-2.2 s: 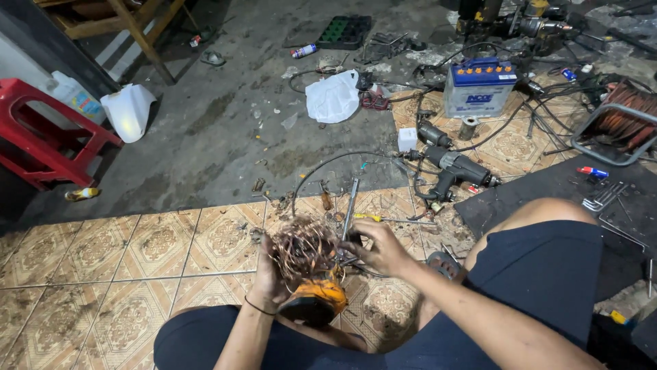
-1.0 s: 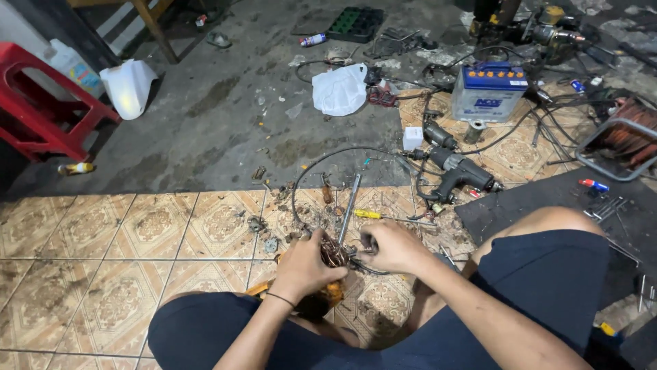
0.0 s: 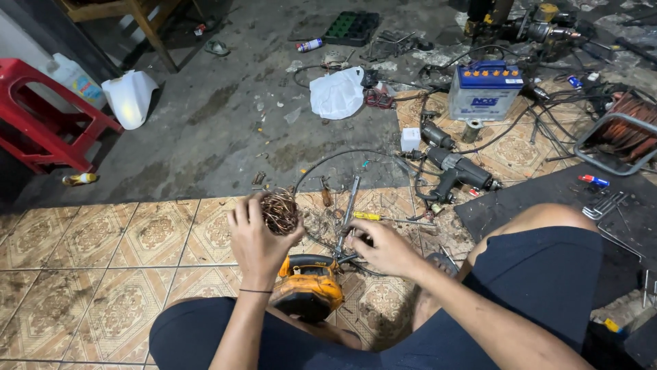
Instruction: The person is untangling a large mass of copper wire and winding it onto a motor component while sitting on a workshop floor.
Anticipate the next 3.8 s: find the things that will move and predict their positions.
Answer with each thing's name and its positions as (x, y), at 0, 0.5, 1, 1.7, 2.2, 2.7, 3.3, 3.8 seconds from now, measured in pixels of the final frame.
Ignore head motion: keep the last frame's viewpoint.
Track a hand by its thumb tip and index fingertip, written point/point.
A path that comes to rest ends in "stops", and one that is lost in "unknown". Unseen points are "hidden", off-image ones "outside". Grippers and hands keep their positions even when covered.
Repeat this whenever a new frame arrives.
tangled ball of copper wire: (277, 212) (241, 203) (289, 221) (288, 255) (334, 305) (323, 290) (277, 207) (235, 198)
left hand: (300, 220)/(265, 194) (266, 204)/(222, 187) (259, 216)/(285, 209) (259, 234)/(301, 213) (344, 309)/(350, 281) (334, 303)/(325, 269) (300, 216)/(268, 193) (261, 197)/(222, 181)
right hand: (352, 242)/(345, 233) (338, 269)/(325, 254) (328, 283)/(324, 269) (360, 266)/(381, 265) (361, 286)/(367, 269) (358, 277)/(363, 262) (349, 241)/(351, 246) (346, 247)/(351, 269)

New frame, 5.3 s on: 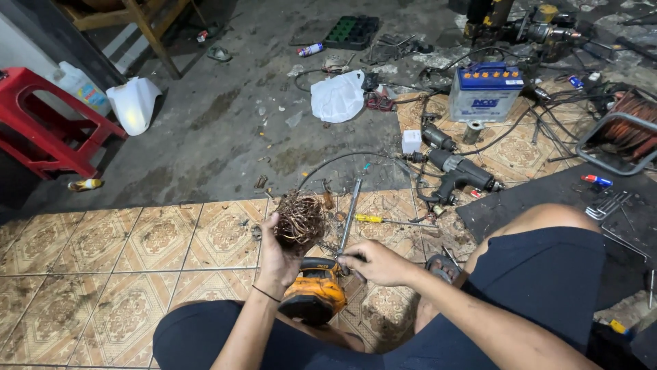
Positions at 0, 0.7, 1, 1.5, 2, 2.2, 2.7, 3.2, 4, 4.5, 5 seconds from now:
tangled ball of copper wire: (299, 219) (301, 229) (274, 221) (215, 214) (219, 228) (264, 279) (336, 290) (296, 239) (319, 264) (304, 275) (331, 295)
left hand: (272, 209)/(291, 207) (271, 217)/(302, 209) (237, 209)/(271, 204) (176, 208)/(199, 202) (179, 224)/(216, 202) (228, 286)/(271, 237) (339, 303)/(327, 272) (320, 246)/(287, 224) (293, 259)/(314, 231) (282, 277)/(322, 246) (338, 305)/(336, 264)
right hand: (345, 258)/(349, 272) (358, 303)/(377, 286) (359, 261)/(373, 266) (389, 229)/(408, 244) (394, 220)/(415, 226) (394, 213)/(407, 222) (392, 203)/(403, 196) (361, 241)/(369, 256) (355, 277)/(343, 251) (362, 303)/(375, 309) (368, 251)/(387, 253)

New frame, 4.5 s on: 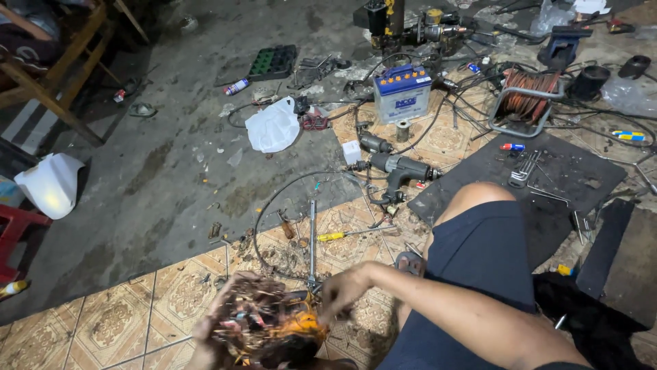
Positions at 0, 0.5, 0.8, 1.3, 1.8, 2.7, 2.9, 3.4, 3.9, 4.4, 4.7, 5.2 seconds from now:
tangled ball of copper wire: (249, 313) (290, 323) (303, 320) (287, 300) (259, 296) (225, 278) (235, 270) (253, 304) (299, 314) (295, 303) (275, 290) (226, 276)
left hand: (224, 323)/(266, 278) (298, 331)/(290, 290) (317, 344)/(300, 291) (306, 320)/(283, 277) (285, 313)/(254, 281) (251, 285)/(203, 272) (220, 287)/(215, 273) (214, 313)/(257, 284) (311, 320)/(306, 285) (307, 318)/(289, 273) (297, 302)/(269, 267) (246, 277)/(207, 263)
right hand: (322, 321)/(339, 322) (319, 268)/(337, 264) (310, 281)/(324, 282) (313, 268)/(318, 250) (311, 271)/(320, 267) (284, 309)/(274, 309) (283, 310)/(271, 294) (305, 316)/(318, 300) (322, 280)/(328, 273) (335, 280)/(325, 273) (334, 266)/(320, 266) (308, 279)/(299, 272)

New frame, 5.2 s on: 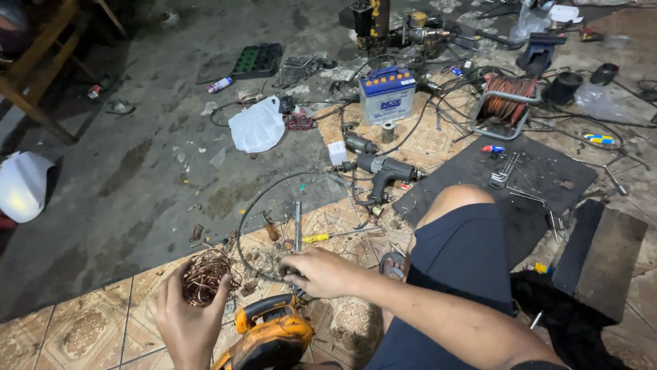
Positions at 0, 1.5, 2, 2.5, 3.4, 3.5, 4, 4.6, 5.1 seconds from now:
tangled ball of copper wire: (207, 279) (285, 333) (270, 327) (254, 311) (220, 277) (222, 276) (228, 277) (207, 273) (240, 311)
left hand: (228, 280)/(187, 265) (276, 324)/(295, 302) (280, 331)/(278, 308) (266, 315)/(261, 286) (238, 280)/(207, 268) (238, 279)/(207, 268) (231, 281)/(210, 267) (177, 286)/(190, 274) (214, 321)/(240, 274)
right hand: (293, 281)/(283, 273) (313, 296)/(323, 295) (307, 269)/(318, 261) (297, 251)/(301, 240) (270, 296)/(252, 290) (270, 294)/(255, 291) (271, 296)/(268, 301) (276, 288)/(267, 268) (294, 297)/(307, 286)

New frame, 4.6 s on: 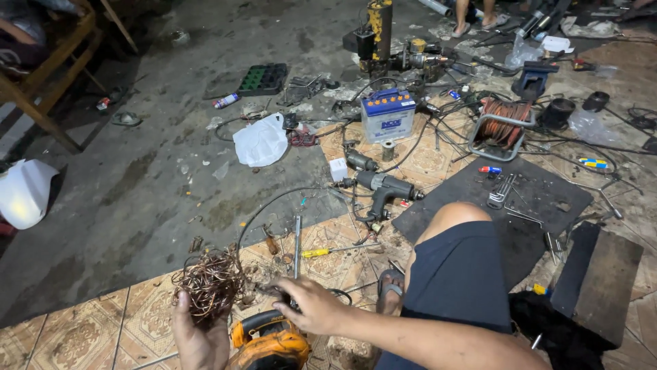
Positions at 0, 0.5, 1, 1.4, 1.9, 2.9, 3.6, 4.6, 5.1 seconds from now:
tangled ball of copper wire: (211, 285) (245, 322) (278, 337) (276, 351) (261, 323) (203, 268) (314, 221) (312, 195) (212, 206)
left hand: (182, 296)/(195, 285) (220, 330)/(245, 285) (291, 352)/(288, 309) (284, 363)/(288, 324) (272, 343)/(262, 298) (232, 268)/(186, 253) (332, 222)/(289, 200) (306, 201)/(279, 180) (190, 217)/(198, 199)
right hand: (279, 302)/(271, 282) (296, 311)/(309, 301) (314, 303)/(310, 299) (319, 305)/(332, 298) (308, 314)/(301, 298) (287, 313)/(261, 271) (345, 265)/(335, 256) (442, 231)/(446, 236) (400, 246)/(430, 259)

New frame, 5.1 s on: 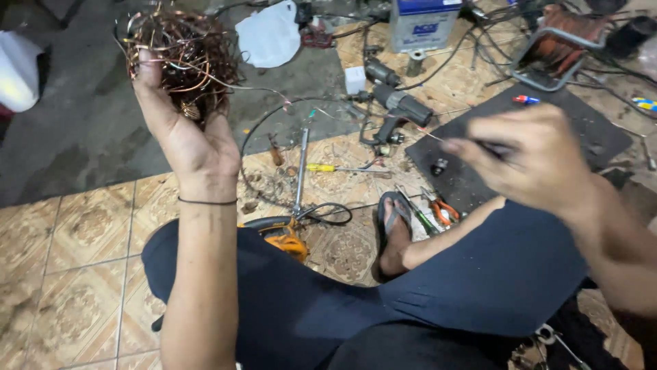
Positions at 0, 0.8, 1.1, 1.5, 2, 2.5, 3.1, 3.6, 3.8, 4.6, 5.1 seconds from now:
tangled ball of copper wire: (181, 60) (269, 197) (264, 178) (215, 149) (256, 158) (308, 203) (252, 160) (203, 152) (232, 156) (315, 249) (277, 188)
left hand: (145, 70)/(160, 46) (276, 202)/(266, 159) (284, 187)/(256, 144) (241, 145)/(188, 125) (205, 147)/(246, 137) (320, 212)/(308, 164) (278, 180)/(242, 127) (197, 150)/(165, 130) (196, 159)/(214, 141) (316, 256)/(326, 216) (290, 218)/(272, 166)
right hand: (448, 146)/(485, 167) (302, 137)/(322, 144) (293, 144)/(304, 154) (284, 168)/(272, 153) (300, 171)/(311, 188) (318, 164)/(320, 155) (306, 133)/(313, 122) (286, 168)/(274, 172) (283, 174)/(284, 191) (341, 204)/(351, 189) (322, 179)/(308, 164)

